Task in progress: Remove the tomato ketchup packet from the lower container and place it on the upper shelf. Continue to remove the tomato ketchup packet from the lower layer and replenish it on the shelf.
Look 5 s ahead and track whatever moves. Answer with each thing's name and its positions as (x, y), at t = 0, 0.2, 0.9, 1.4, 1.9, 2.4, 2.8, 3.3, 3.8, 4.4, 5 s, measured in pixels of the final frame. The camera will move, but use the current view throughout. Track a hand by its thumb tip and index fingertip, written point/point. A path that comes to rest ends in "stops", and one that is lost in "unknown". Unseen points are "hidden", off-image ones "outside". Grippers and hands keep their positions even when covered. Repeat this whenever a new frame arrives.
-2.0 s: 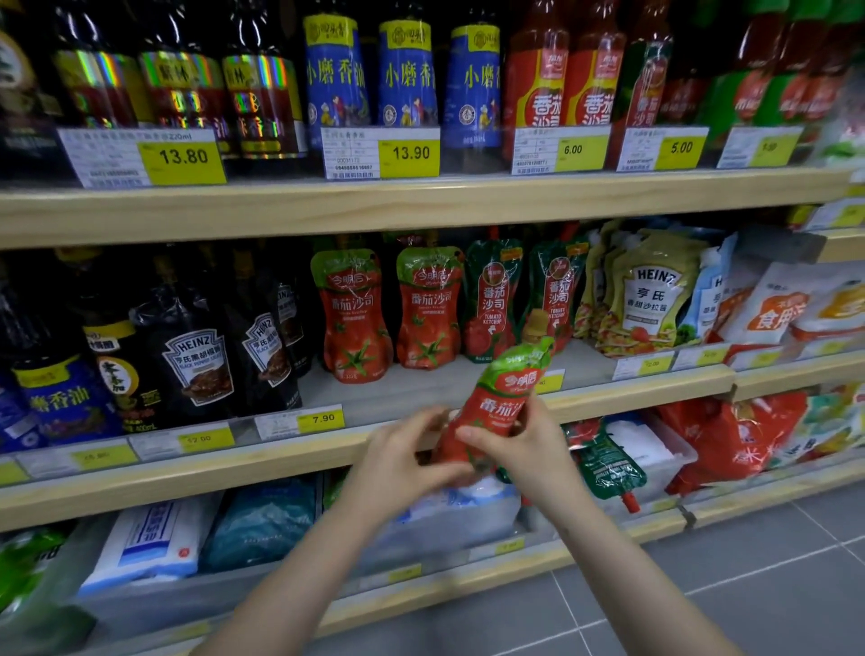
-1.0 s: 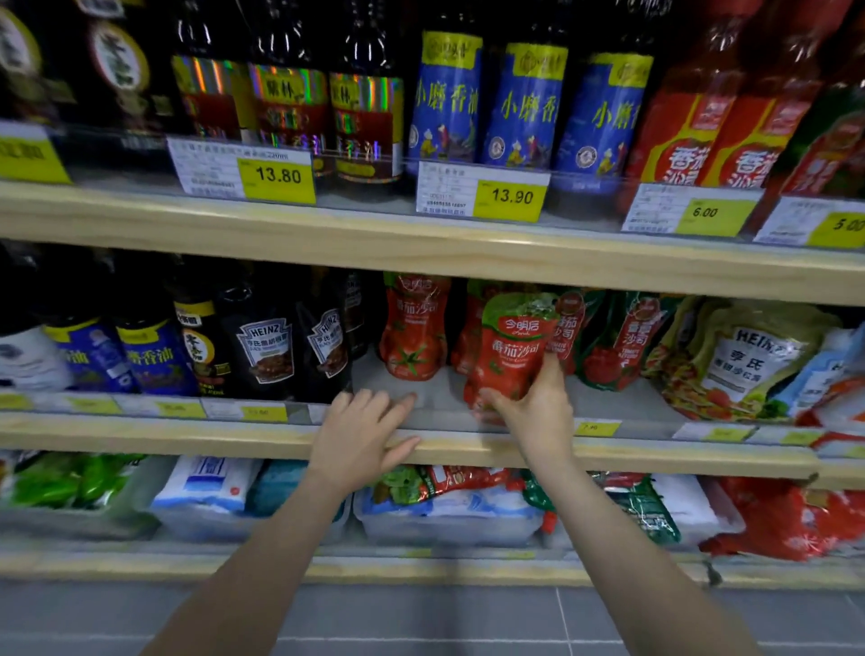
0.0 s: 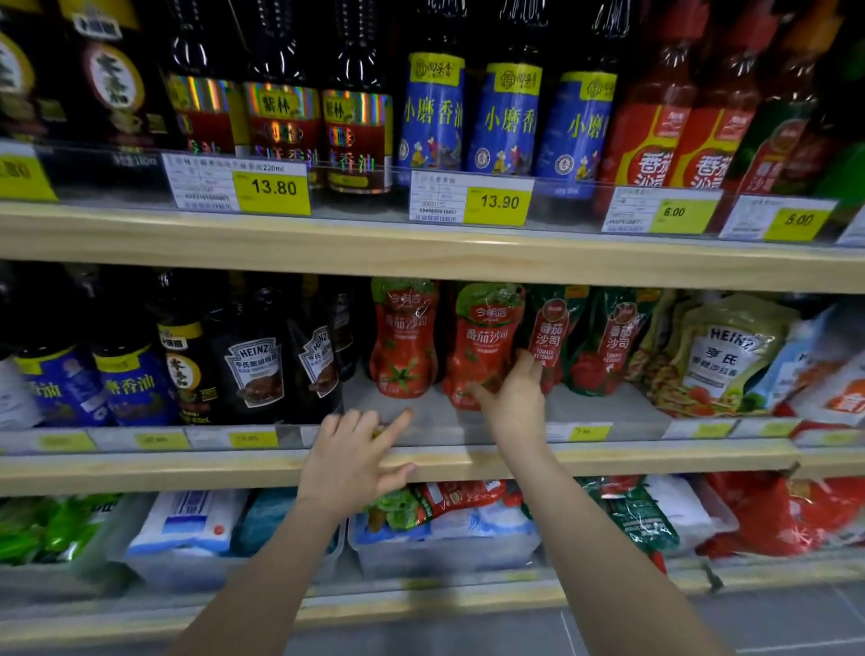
dark green ketchup pouch with red cap: (611, 486) (611, 486) (611, 486) (611, 486) (611, 486) (611, 486) (611, 486) (608, 490) (635, 569) (650, 550) (664, 525)
left hand: (410, 459)/(399, 412) (410, 459)/(399, 411) (411, 460)/(400, 409) (412, 459)/(401, 411) (504, 480)/(502, 426) (508, 473)/(507, 416) (508, 466)/(507, 419) (508, 462)/(507, 421) (562, 592)/(588, 494) (663, 469)/(620, 491) (655, 426)/(644, 457)
right hand: (470, 383)/(511, 356) (474, 401)/(471, 375) (479, 386)/(459, 364) (522, 421)/(514, 392) (595, 459)/(578, 411) (596, 466)/(579, 413) (602, 525)/(606, 510) (582, 497)/(607, 524) (648, 560)/(633, 554) (605, 612)/(656, 511) (616, 576)/(665, 513)

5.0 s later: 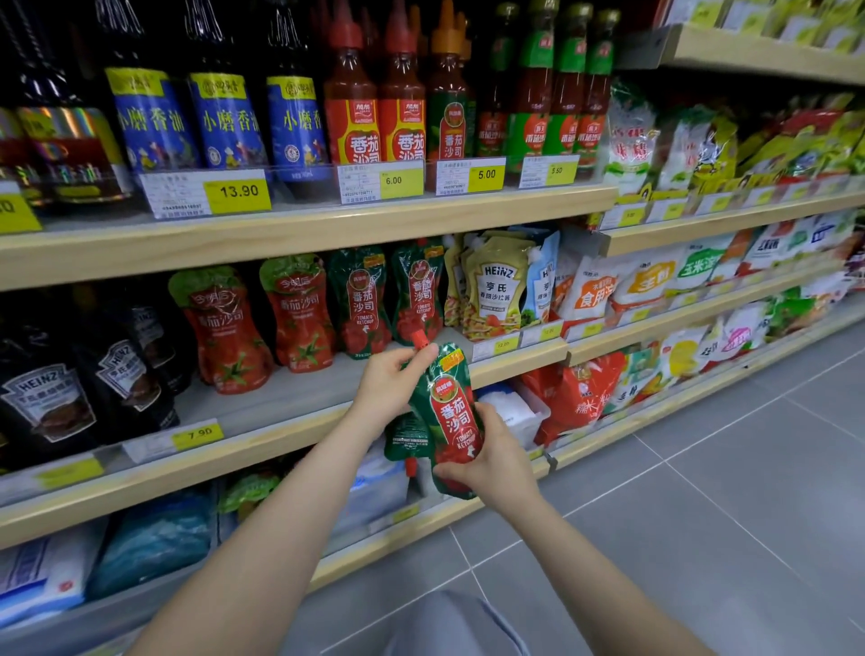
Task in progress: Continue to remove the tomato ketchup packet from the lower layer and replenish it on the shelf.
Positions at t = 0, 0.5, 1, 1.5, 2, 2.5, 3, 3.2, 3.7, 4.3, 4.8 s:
dark green ketchup pouch with red cap: (449, 417) (465, 395) (459, 355) (387, 306) (371, 314) (365, 307) stops
left hand: (434, 348)/(433, 374) (458, 466)/(460, 435) (368, 409)/(354, 374) (295, 416)/(266, 410) (298, 417)/(287, 384) (299, 418)/(286, 384) (299, 418)/(285, 386) (299, 417)/(286, 386) (298, 418)/(286, 388) (381, 383)/(357, 389) (406, 378)/(382, 381)
right hand: (429, 467)/(461, 411) (461, 399)/(468, 396) (417, 378)/(451, 355) (353, 334)/(396, 303) (352, 346)/(395, 310) (360, 339)/(389, 314) (361, 344)/(366, 325) (367, 343)/(358, 330) (397, 355)/(399, 347) (469, 359)/(448, 343) (480, 373)/(456, 350)

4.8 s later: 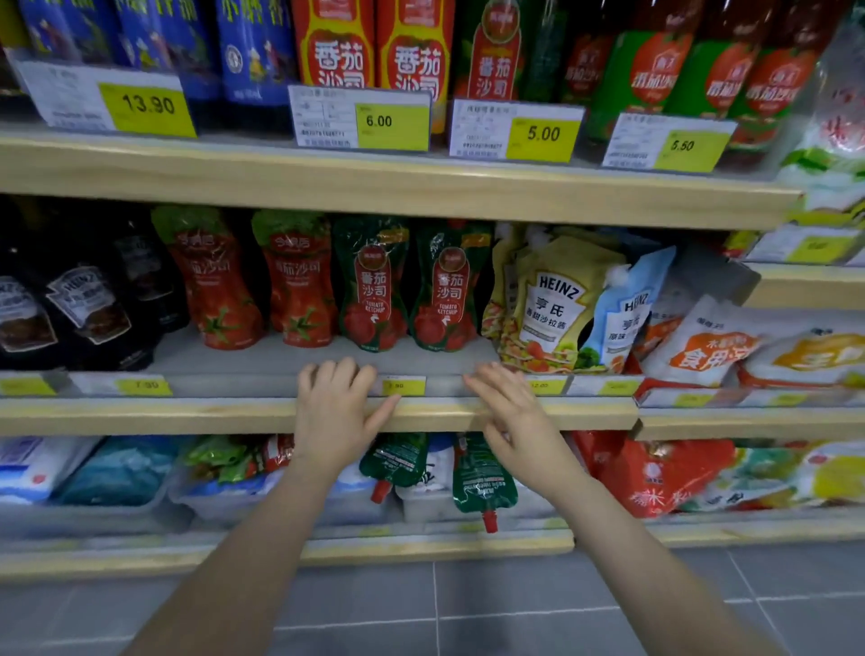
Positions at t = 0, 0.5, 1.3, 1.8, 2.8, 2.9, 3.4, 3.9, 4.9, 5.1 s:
dark green ketchup pouch with red cap: (482, 476) (482, 476) (485, 450) (481, 457) (490, 312) (467, 301) (453, 302) (454, 292) (449, 282) (449, 282)
left hand: (393, 390)/(366, 383) (387, 385)/(364, 367) (424, 457)/(411, 362) (482, 505)/(471, 448) (345, 377)/(316, 358) (333, 382)/(300, 374) (331, 393)/(305, 369) (332, 393)/(306, 369) (333, 381)/(307, 377) (333, 396)/(311, 373)
right hand: (488, 414)/(466, 375) (478, 528)/(471, 469) (508, 394)/(513, 391) (500, 375)/(504, 372) (472, 320)/(490, 296) (449, 311)/(469, 290) (429, 301)/(480, 281) (431, 327)/(474, 303) (499, 400)/(510, 363) (500, 405)/(509, 370)

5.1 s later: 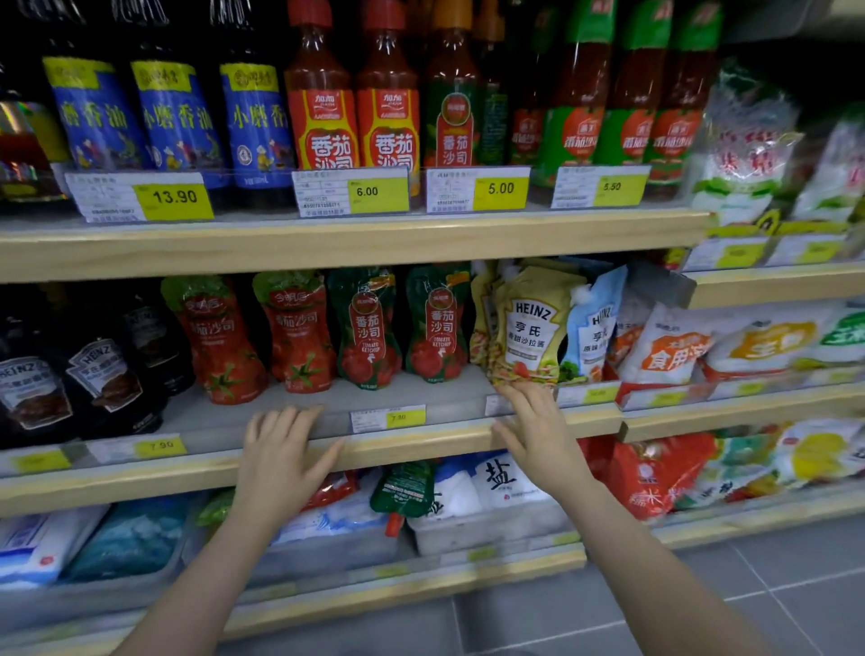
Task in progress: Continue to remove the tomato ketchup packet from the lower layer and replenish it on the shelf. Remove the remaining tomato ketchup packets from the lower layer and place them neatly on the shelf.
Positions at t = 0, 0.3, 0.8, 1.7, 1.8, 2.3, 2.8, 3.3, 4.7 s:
dark green ketchup pouch with red cap: (404, 490) (404, 490) (410, 480) (473, 477) (475, 472) (484, 421) (470, 335) (456, 343) (462, 332)
left hand: (344, 432)/(319, 415) (418, 562)/(421, 512) (377, 567)/(416, 519) (467, 397)/(476, 373) (476, 418)/(448, 365) (487, 501)/(463, 454) (366, 433)/(336, 419) (364, 434)/(336, 416) (278, 588)/(276, 547)
right hand: (497, 423)/(500, 390) (503, 424)/(503, 389) (501, 423)/(501, 386) (472, 483)/(466, 459) (477, 478)/(471, 461) (453, 455)/(480, 418) (438, 355)/(474, 320) (432, 370)/(467, 342) (383, 561)/(372, 523)

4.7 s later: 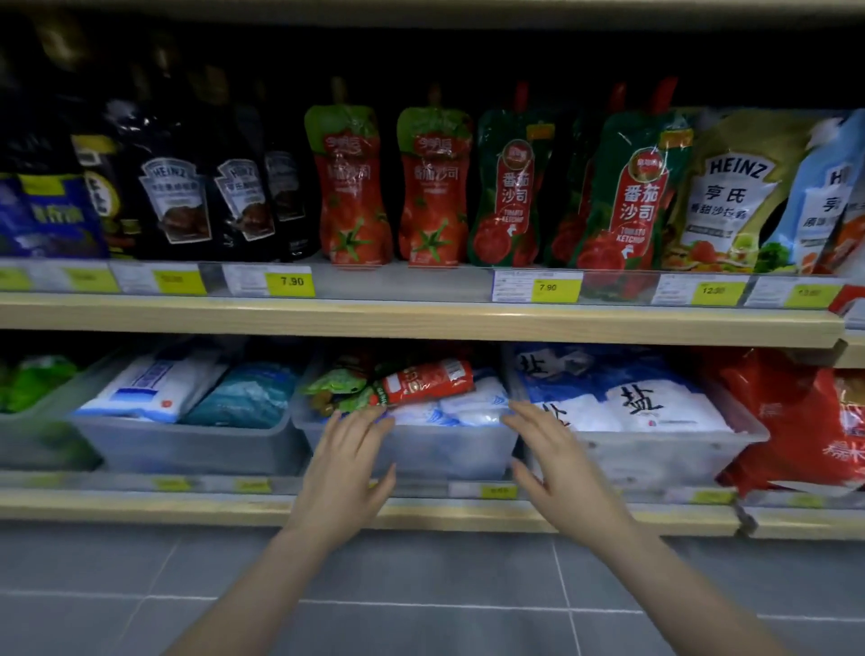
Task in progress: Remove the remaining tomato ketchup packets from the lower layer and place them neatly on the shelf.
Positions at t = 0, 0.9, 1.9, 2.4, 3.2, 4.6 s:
dark green ketchup pouch with red cap: hidden hidden (383, 391) (389, 385) (518, 320) (531, 163)
left hand: (392, 465)/(388, 428) (365, 403)/(354, 385) (396, 461)/(405, 433) (378, 428)/(373, 369) (524, 365)/(524, 331) (471, 289)/(446, 271)
right hand: (512, 457)/(500, 415) (466, 403)/(475, 393) (405, 434)/(389, 392) (418, 398)/(408, 389) (550, 238)/(548, 246) (514, 204)/(537, 159)

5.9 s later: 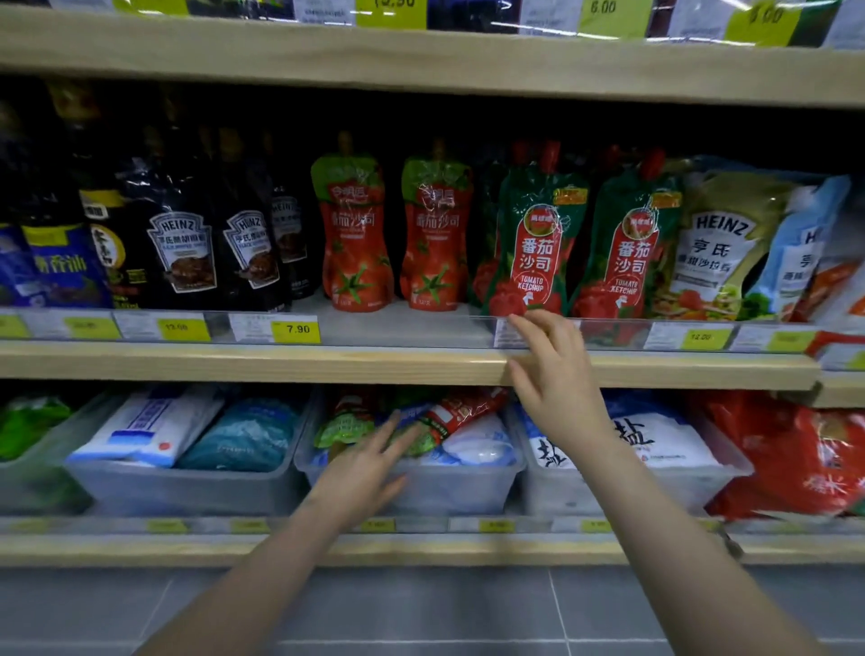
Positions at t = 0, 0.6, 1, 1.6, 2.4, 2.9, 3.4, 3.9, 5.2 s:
red ketchup pouch with light green top: (449, 415) (456, 410) (463, 423) (519, 373) (521, 389) (500, 337) (437, 226) (449, 257) (432, 246)
left hand: (411, 472)/(416, 419) (411, 460)/(429, 423) (453, 369)/(460, 359) (519, 409)/(516, 384) (516, 437)/(512, 404) (469, 371)/(451, 334) (350, 347)/(333, 308) (352, 346)/(337, 309) (303, 407)/(301, 377)
right hand: (513, 358)/(513, 315) (511, 367)/(510, 324) (492, 405)/(491, 363) (541, 342)/(531, 351) (543, 321)/(530, 333) (483, 345)/(498, 315) (426, 241)/(448, 198) (437, 261)/(466, 230) (393, 352)/(403, 312)

